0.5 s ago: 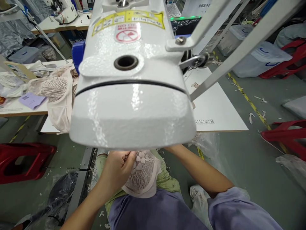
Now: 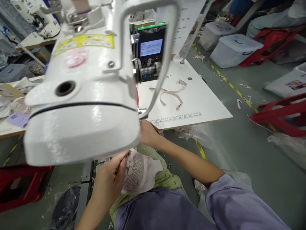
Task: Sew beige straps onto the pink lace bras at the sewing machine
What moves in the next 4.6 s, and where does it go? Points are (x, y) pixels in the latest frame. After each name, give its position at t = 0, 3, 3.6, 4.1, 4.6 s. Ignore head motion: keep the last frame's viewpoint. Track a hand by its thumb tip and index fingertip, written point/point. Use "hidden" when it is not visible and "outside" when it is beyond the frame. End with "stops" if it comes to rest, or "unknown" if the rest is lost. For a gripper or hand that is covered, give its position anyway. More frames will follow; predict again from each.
pink lace bra with beige strap: (139, 171) (146, 158) (137, 162) (136, 159) (136, 159)
left hand: (125, 160)/(130, 151) (138, 160)/(135, 146) (126, 154)/(120, 148) (130, 154)/(117, 149) (126, 155)/(114, 149)
right hand: (129, 129)/(128, 129) (132, 127)/(129, 126) (137, 143)/(138, 140) (134, 146)/(138, 141) (134, 146)/(138, 139)

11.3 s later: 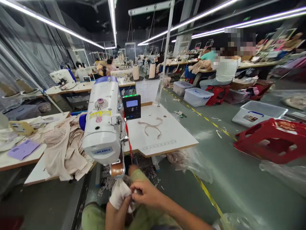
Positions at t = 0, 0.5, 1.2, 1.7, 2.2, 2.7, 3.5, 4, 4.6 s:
pink lace bra with beige strap: (120, 194) (121, 192) (122, 191) (124, 190) (122, 187) (125, 191) (109, 173) (110, 177) (107, 173)
left hand: (130, 191)/(130, 189) (130, 194)/(131, 196) (132, 197)/(133, 195) (132, 196)/(132, 196) (132, 186)/(130, 184) (91, 204)/(107, 179) (117, 189)/(121, 174) (123, 187)/(121, 172) (119, 181)/(121, 168)
right hand: (134, 195)/(131, 195) (136, 193)/(134, 195) (136, 197)/(138, 193) (134, 198)/(136, 200) (133, 189)/(133, 193) (124, 183)/(123, 185) (122, 169)/(119, 167) (125, 164)/(122, 166) (126, 165)/(122, 165)

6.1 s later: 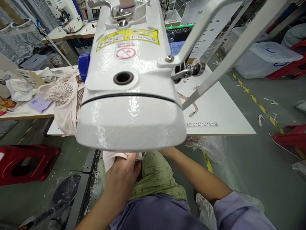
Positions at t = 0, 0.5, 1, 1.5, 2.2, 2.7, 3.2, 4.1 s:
pink lace bra with beige strap: (117, 158) (116, 160) (120, 157) (122, 157) (162, 183) (150, 180) (146, 174) (148, 173)
left hand: (135, 160)/(135, 146) (135, 160)/(134, 144) (135, 162)/(135, 144) (139, 162)/(126, 146) (150, 193)/(149, 176) (153, 172)/(152, 186) (146, 174)/(149, 181) (152, 173)/(148, 180)

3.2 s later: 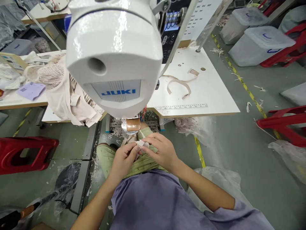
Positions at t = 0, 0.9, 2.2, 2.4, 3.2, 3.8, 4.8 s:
pink lace bra with beige strap: (140, 146) (142, 146) hidden hidden hidden (162, 164) (125, 158)
red and yellow scissors: hidden hidden (198, 103) (199, 107) (207, 135) (186, 184) (149, 167)
left hand: (140, 145)/(142, 152) (146, 145)/(142, 153) unknown
right hand: (144, 146)/(143, 142) (144, 146)/(143, 143) (194, 103)/(194, 104) unknown

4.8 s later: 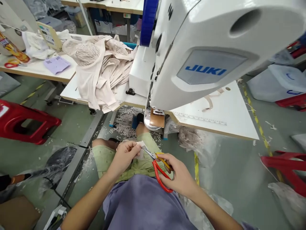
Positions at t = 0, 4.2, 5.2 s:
pink lace bra with beige strap: (139, 149) (139, 124) (145, 122)
red and yellow scissors: (159, 165) (204, 95) (204, 95)
left hand: (142, 144)/(140, 152) (148, 135)/(150, 119) (152, 135)/(150, 114)
right hand: (161, 174)/(156, 158) (165, 100)/(162, 99) (172, 113)/(169, 112)

